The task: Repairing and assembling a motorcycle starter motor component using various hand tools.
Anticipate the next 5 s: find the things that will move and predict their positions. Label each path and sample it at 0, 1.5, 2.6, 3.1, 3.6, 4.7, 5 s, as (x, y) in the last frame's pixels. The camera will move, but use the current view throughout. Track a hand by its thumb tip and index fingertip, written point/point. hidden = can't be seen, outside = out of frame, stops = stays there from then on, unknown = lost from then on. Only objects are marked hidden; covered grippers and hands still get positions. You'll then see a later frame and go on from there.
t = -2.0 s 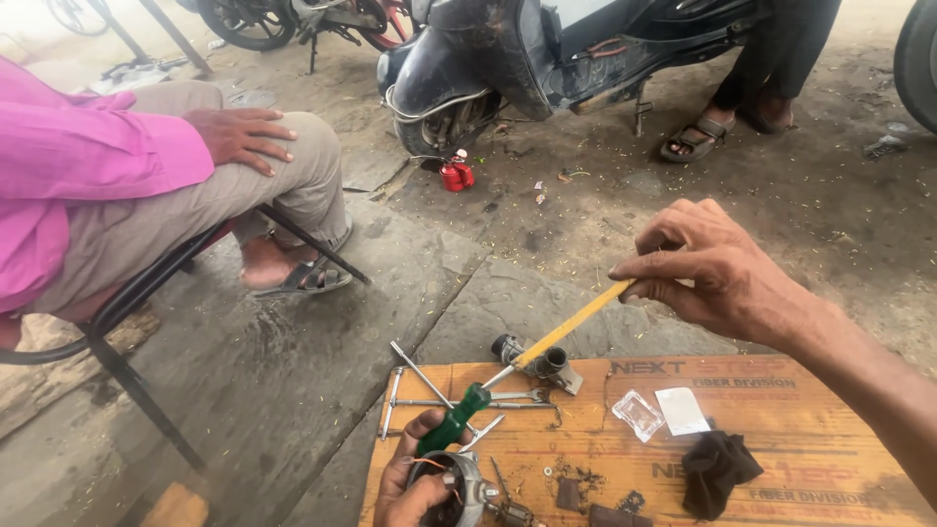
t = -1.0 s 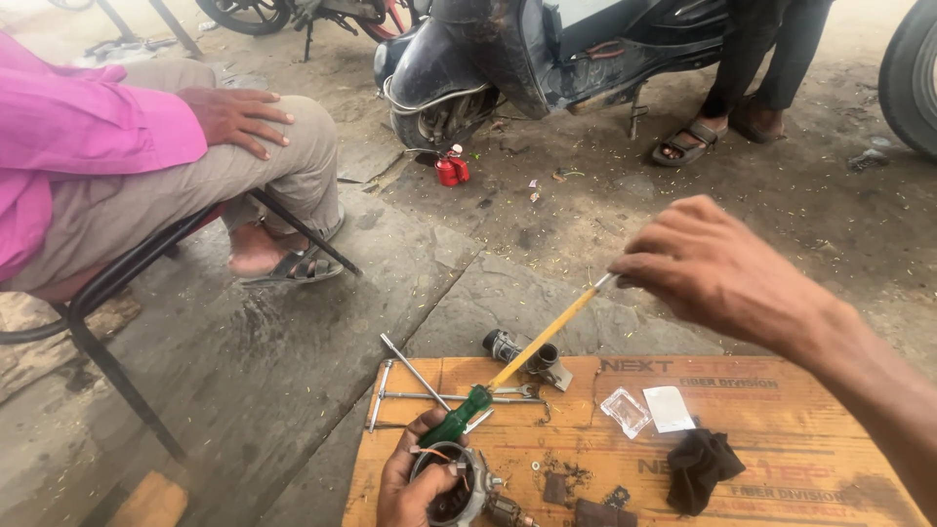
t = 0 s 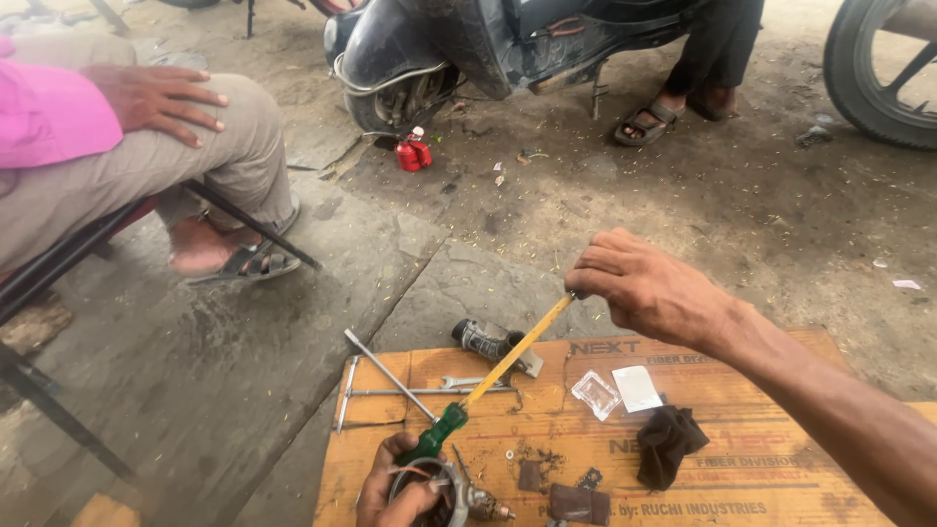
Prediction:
large green-handled screwdriver with yellow shaft: (488, 382) (621, 378) (623, 407) (615, 397) (593, 378) (587, 391) (578, 377)
round metal starter motor end cap: (427, 496) (462, 488) (469, 483) stops
left hand: (428, 487)/(416, 443) (458, 469)/(411, 411) (462, 464)/(421, 412) (461, 466)/(417, 412) (461, 468)/(418, 412) (464, 464)/(422, 405) (464, 466)/(422, 414)
right hand: (612, 281)/(571, 284) (561, 444)/(555, 415) (563, 468)/(554, 440) (549, 456)/(540, 419) (526, 450)/(532, 395) (504, 471)/(489, 410) (499, 465)/(486, 403)

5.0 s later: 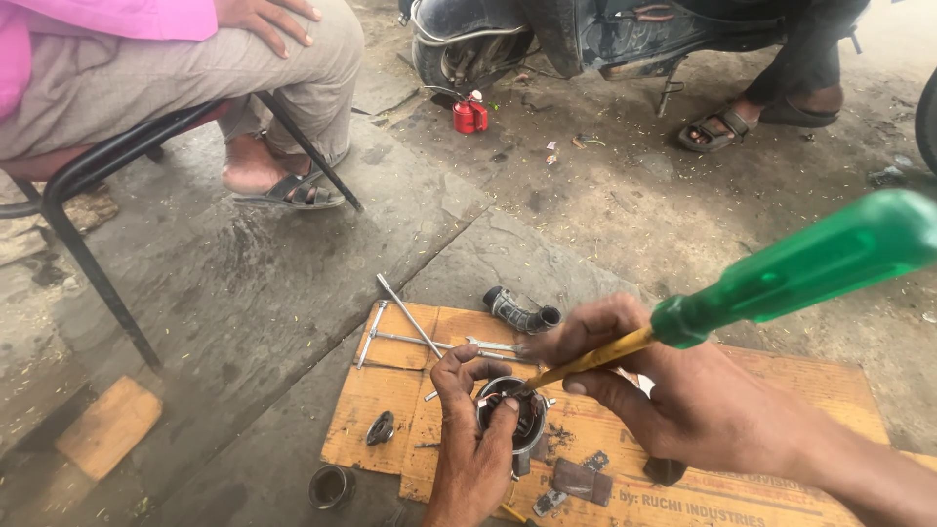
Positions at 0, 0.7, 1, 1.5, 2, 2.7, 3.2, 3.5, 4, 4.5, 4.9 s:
large green-handled screwdriver with yellow shaft: (666, 325) (656, 316) (659, 318) (670, 338) (638, 350) (639, 317) (651, 332) (624, 287) (645, 315) (573, 356) (625, 405)
round metal starter motor end cap: (508, 414) (508, 414) (509, 416) (509, 412) (510, 415) (511, 412) (508, 409) (516, 409) (493, 405) (489, 415) (439, 392)
left hand: (508, 403)/(473, 349) (506, 405)/(475, 348) (506, 406)/(475, 349) (507, 404)/(470, 343) (509, 405)/(474, 347) (513, 400)/(478, 348) (508, 397)/(473, 349) (515, 400)/(483, 348) (494, 397)/(457, 343) (442, 378)/(451, 351) (398, 381)/(426, 349)
right hand: (569, 394)/(567, 335) (565, 384)/(576, 329) (559, 386)/(572, 322) (577, 406)/(567, 351) (556, 402)/(550, 360) (547, 388)/(538, 364) (542, 393)/(542, 387) (545, 374)/(528, 354) (532, 377)/(540, 356) (624, 410)/(615, 389) (678, 473)/(673, 462)

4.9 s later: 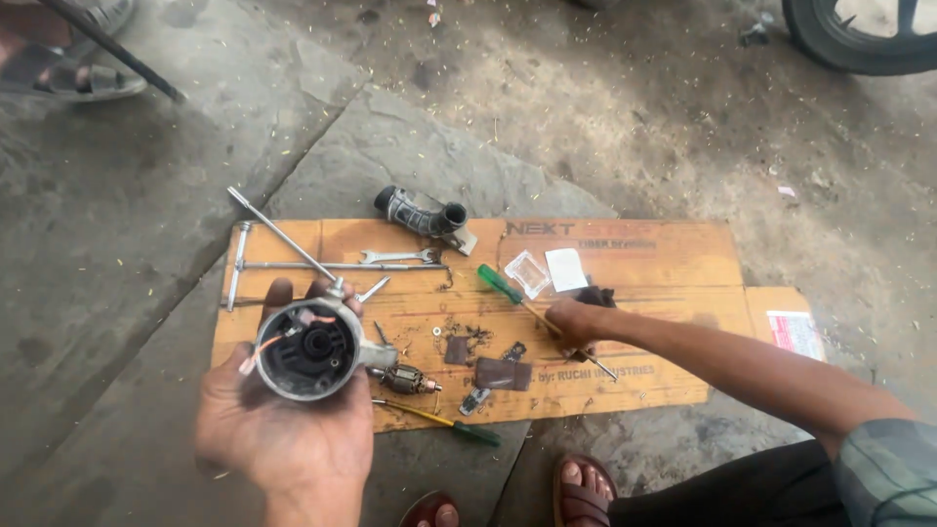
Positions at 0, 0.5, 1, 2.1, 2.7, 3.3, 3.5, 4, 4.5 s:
large green-handled screwdriver with yellow shaft: (545, 321) (525, 329) stops
round metal starter motor end cap: (307, 350) (320, 326) (313, 332) (290, 337) (281, 342) (315, 355) (325, 362) (365, 368) (398, 380)
larger folded brown sandpaper piece: (504, 375) (504, 375) (485, 383) (519, 362) stops
left hand: (237, 350)/(276, 290) (244, 316)/(291, 277) (230, 324)/(282, 276) (199, 329)/(250, 285) (186, 337)/(236, 290) (222, 348)/(262, 291) (238, 354)/(275, 295) (288, 352)/(316, 292) (341, 362)/(346, 295)
right hand: (566, 350)/(562, 341) (523, 371)/(532, 378) (479, 394)/(453, 381) (415, 387)/(417, 361) (447, 276)/(444, 279) (441, 278)/(456, 277) (442, 270)/(448, 270) (475, 381)/(459, 376) (438, 424)/(414, 412)

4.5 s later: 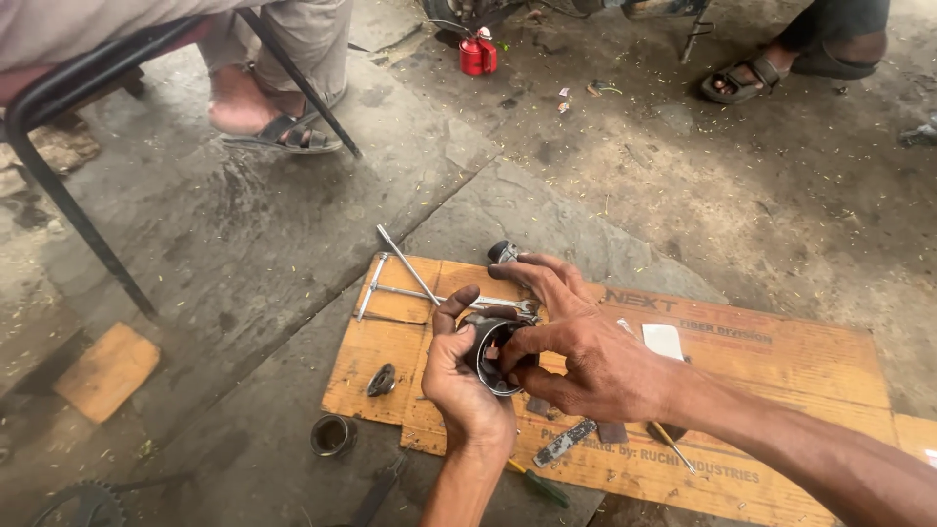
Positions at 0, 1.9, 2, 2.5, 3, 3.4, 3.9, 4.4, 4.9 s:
large green-handled screwdriver with yellow shaft: (657, 427) (657, 427) (657, 427) (638, 390) (665, 247) (732, 273) (705, 337) (702, 344) (685, 347)
round metal starter motor end cap: (501, 357) (379, 323) (405, 348) (537, 346) (479, 316) (495, 327) stops
left hand: (464, 333)/(474, 291) (332, 346)/(363, 325) (363, 322)/(392, 302) (501, 323)/(513, 293) (414, 300)/(465, 291) (545, 337)/(497, 293) (545, 329)/(489, 290) (548, 326)/(489, 288) (562, 338)/(495, 291)
right hand: (526, 390)/(510, 375) (452, 304)/(427, 281) (499, 255)/(482, 234) (601, 349)/(608, 348) (666, 229)/(663, 163) (834, 263)/(824, 221) (771, 352)/(758, 314) (779, 354)/(754, 329) (800, 374)/(751, 314)

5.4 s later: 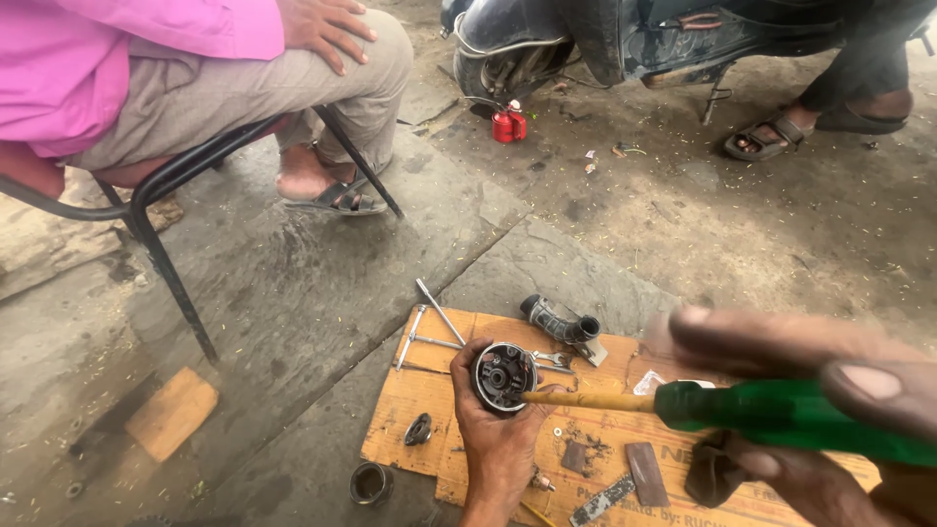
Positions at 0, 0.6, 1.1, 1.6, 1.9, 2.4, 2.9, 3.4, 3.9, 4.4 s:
large green-handled screwdriver with yellow shaft: (666, 404) (670, 402) (669, 394) (663, 385) (677, 385) (669, 380) (616, 386) (566, 410) (564, 444) (563, 450)
round metal starter motor end cap: (504, 376) (496, 376) (494, 372) (500, 376) (499, 374) (489, 377) (433, 377) (380, 376) (391, 378) (378, 389)
left hand: (562, 391)/(499, 343) (555, 388)/(491, 339) (551, 384)/(487, 337) (557, 387)/(491, 344) (553, 386)/(492, 342) (544, 390)/(481, 341) (488, 374)/(423, 340) (437, 367)/(369, 336) (437, 370)/(380, 341) (430, 375)/(369, 350)
right hand: (756, 418)/(737, 350) (743, 469)/(774, 335) (731, 442)/(773, 321) (727, 427)/(739, 328) (752, 425)/(766, 312) (741, 414)/(746, 312) (681, 429)/(692, 362) (621, 445)/(616, 407) (614, 456)/(627, 460) (611, 459)/(619, 460)

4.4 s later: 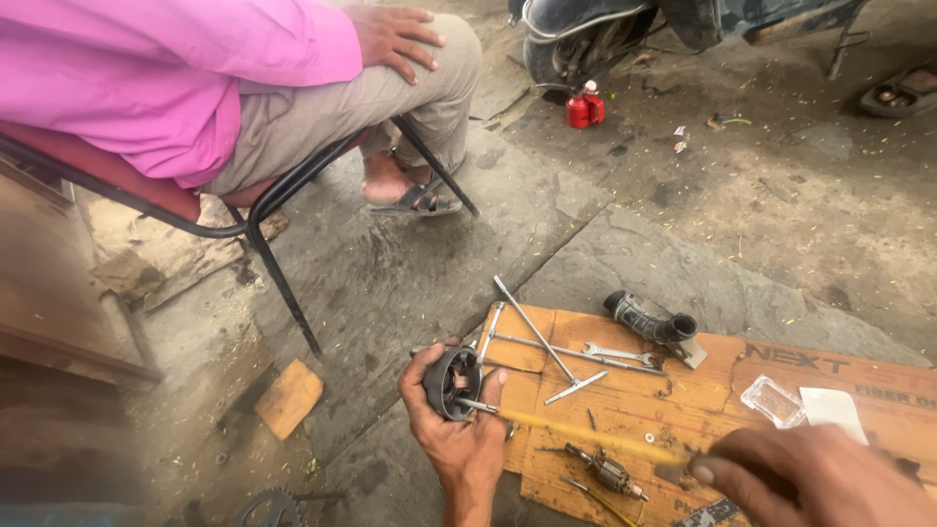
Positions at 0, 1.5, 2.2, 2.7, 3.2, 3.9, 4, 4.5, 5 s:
large green-handled screwdriver with yellow shaft: (651, 452) (654, 439) (678, 403) (666, 401) (672, 392) (662, 404) (662, 405) (671, 421) (661, 405)
round metal starter motor end cap: (454, 384) (468, 370) (472, 369) (478, 371) (482, 378) (468, 380) (471, 379) (476, 386) (472, 375)
left hand: (505, 371)/(443, 345) (509, 362)/(461, 335) (515, 351)/(473, 337) (520, 354)/(481, 342) (529, 367)/(489, 351) (521, 365)/(478, 352) (524, 368)/(479, 353) (523, 367)/(487, 359) (519, 361)/(481, 350)
right hand: (709, 467)/(719, 469) (719, 483)/(697, 447) (743, 449)/(717, 399) (739, 450)/(697, 390) (746, 446)/(708, 374) (744, 459)/(699, 404) (749, 470)/(703, 418) (720, 450)/(714, 427) (725, 455)/(691, 411)

